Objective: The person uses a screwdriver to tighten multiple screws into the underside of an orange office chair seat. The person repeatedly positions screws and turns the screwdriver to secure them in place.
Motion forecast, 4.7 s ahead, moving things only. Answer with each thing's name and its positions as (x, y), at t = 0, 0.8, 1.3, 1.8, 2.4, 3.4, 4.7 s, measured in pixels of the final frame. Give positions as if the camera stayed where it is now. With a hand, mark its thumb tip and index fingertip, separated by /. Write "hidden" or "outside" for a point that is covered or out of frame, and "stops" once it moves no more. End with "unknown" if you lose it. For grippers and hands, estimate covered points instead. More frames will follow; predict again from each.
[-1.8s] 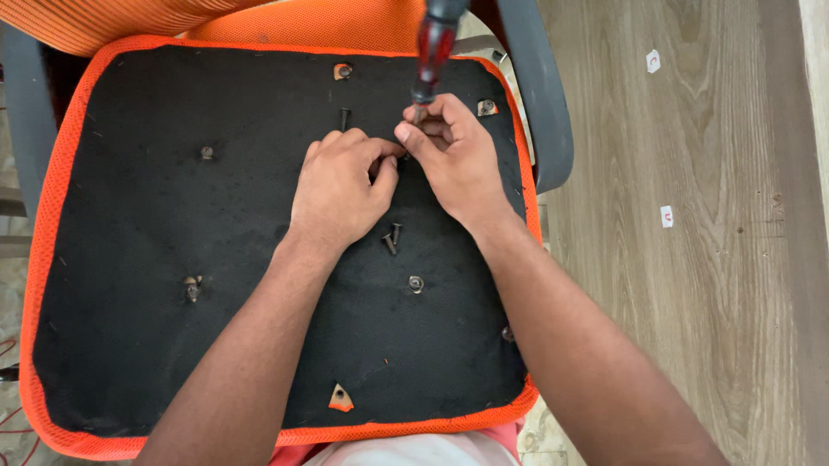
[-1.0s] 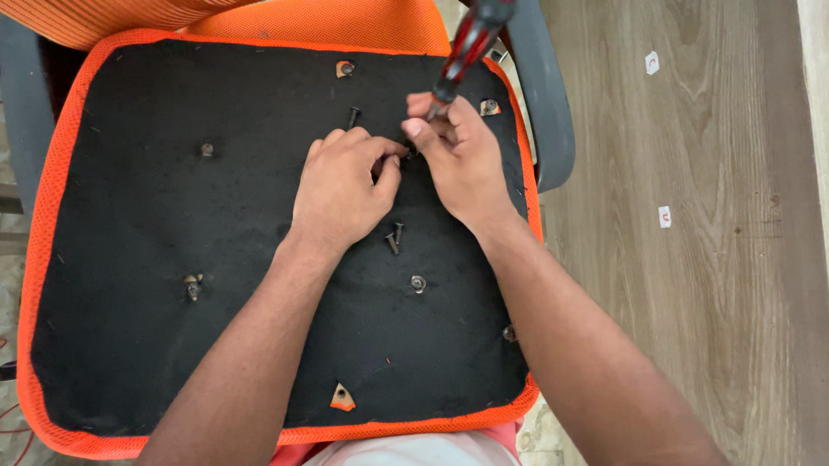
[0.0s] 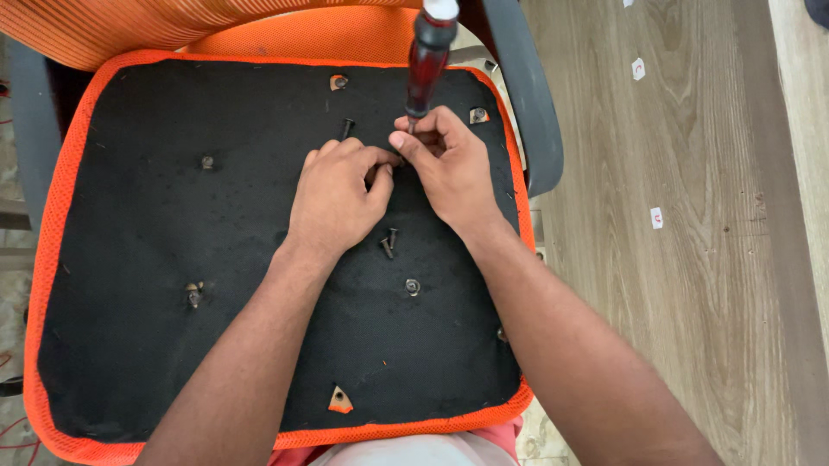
red and black screwdriver: (422, 80) (419, 84) (419, 86) (413, 77) (402, 88) (412, 82) (419, 86)
right hand: (398, 135)/(408, 133) (397, 134)/(408, 131) (394, 140)/(397, 131) (401, 131)/(400, 115) (392, 142)/(402, 137) (402, 136)/(397, 122) (404, 137)/(393, 124)

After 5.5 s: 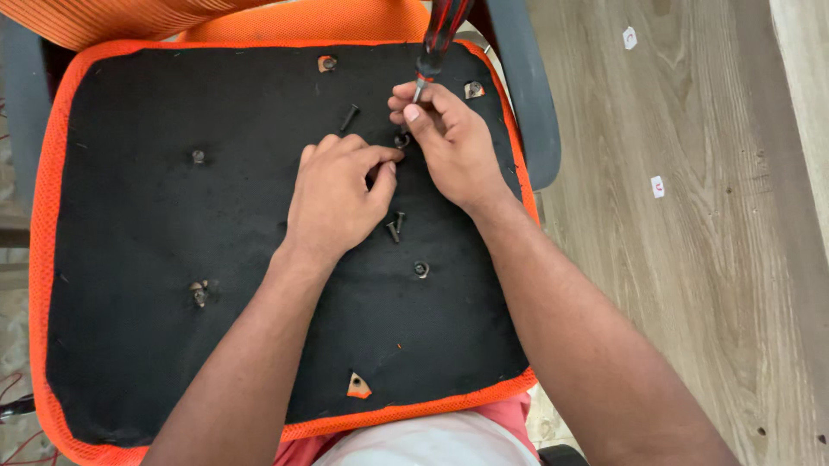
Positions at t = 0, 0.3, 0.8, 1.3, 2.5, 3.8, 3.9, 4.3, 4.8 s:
red and black screwdriver: (431, 57) (422, 63) (424, 61) (405, 64) (420, 61) (426, 70) (430, 66) (429, 65) (414, 71)
right hand: (407, 108)/(400, 98) (401, 114)/(398, 105) (407, 118)/(401, 105) (400, 124)/(402, 109) (404, 118)/(407, 107) (398, 129)/(404, 120) stops

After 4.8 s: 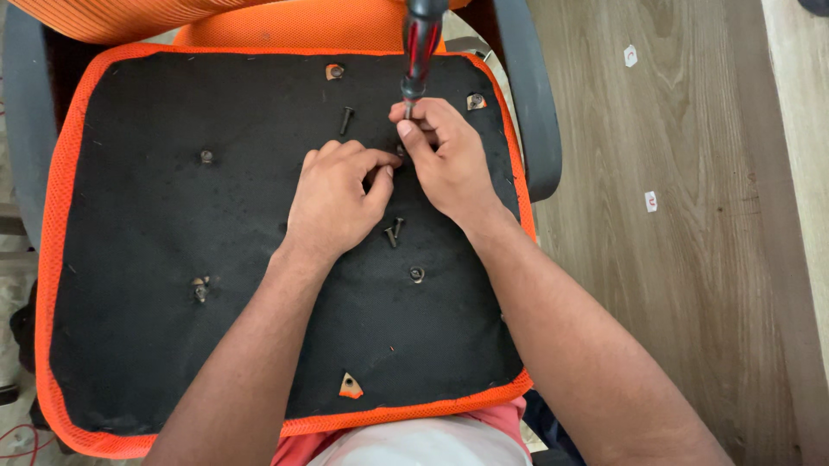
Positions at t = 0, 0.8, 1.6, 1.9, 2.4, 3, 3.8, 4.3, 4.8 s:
red and black screwdriver: (416, 71) (417, 73) (404, 75) (419, 76) (441, 78) (433, 84) (422, 78) (428, 79) (427, 84)

